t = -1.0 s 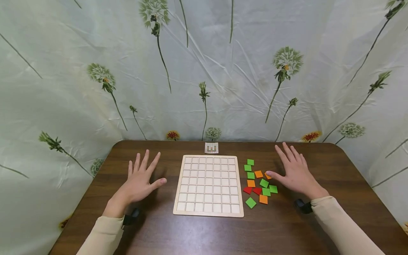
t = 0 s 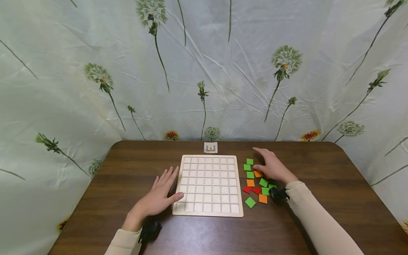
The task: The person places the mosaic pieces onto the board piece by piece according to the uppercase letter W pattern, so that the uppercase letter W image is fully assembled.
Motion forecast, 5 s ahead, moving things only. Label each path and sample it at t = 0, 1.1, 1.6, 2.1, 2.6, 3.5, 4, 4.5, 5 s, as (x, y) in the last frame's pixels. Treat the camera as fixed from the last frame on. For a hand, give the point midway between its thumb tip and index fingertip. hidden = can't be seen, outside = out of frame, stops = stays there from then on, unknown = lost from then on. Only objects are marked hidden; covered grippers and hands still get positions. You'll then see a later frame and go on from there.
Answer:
green square tile: (250, 161) (250, 161) (248, 159) (241, 163) (234, 169) (227, 173) stops
left hand: (178, 181) (182, 196) unknown
right hand: (253, 158) (250, 162) (249, 160) (241, 165) (233, 170) (226, 174) stops

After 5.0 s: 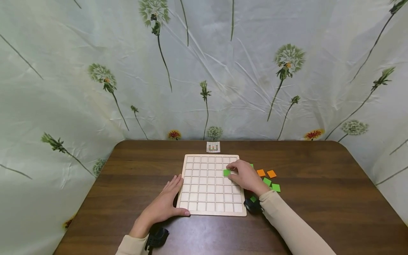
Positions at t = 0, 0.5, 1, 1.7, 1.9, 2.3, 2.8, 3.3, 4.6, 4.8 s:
orange square tile: (272, 174) (272, 174) (272, 174) (272, 174) (272, 174) (271, 174) (271, 173) (272, 172) (264, 171) (260, 172)
right hand: (226, 173) (238, 170) (252, 169) (268, 171) (270, 172) (273, 174) (273, 175) (274, 175) (266, 174) (263, 174)

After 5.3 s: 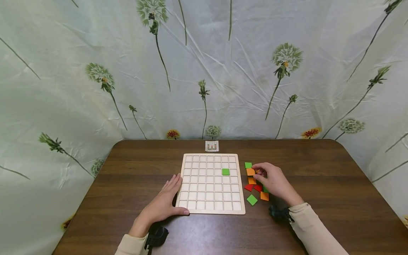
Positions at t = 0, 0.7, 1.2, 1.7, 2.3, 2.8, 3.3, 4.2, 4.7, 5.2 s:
orange square tile: (251, 172) (240, 175) (233, 177) (230, 178) (228, 179) stops
right hand: (252, 174) (241, 178) (234, 179) (230, 179) (228, 180) (227, 181) (227, 181) (239, 178) (251, 174) (252, 169)

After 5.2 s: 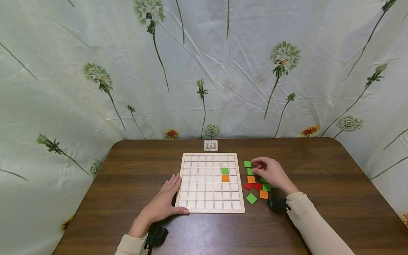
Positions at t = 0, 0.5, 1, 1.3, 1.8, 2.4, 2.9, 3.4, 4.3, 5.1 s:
green square tile: (247, 164) (247, 164) (247, 163) (248, 163) (247, 162) (245, 162) (240, 165) (237, 172) (228, 184) (227, 186)
right hand: (251, 168) (249, 164) (248, 164) (248, 164) (248, 164) (245, 163) (241, 167) (238, 173) (229, 186) (227, 189)

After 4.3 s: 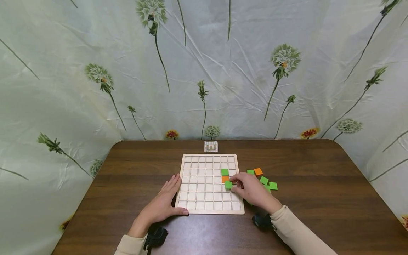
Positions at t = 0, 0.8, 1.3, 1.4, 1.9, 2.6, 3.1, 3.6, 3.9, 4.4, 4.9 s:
right hand: (229, 187) (227, 190) (227, 190) (227, 190) (228, 189) (245, 187) (247, 188) (246, 190) (246, 190) (245, 190) (240, 192)

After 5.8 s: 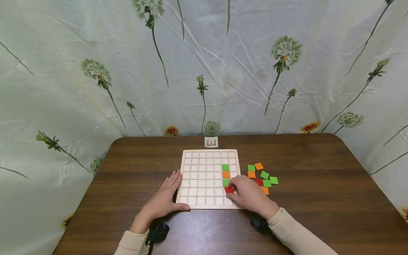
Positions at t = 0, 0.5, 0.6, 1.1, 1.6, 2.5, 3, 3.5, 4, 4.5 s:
right hand: (227, 195) (226, 195) (226, 195) (227, 194) (227, 192) (227, 190) (228, 192) (228, 192) (228, 192) (243, 187)

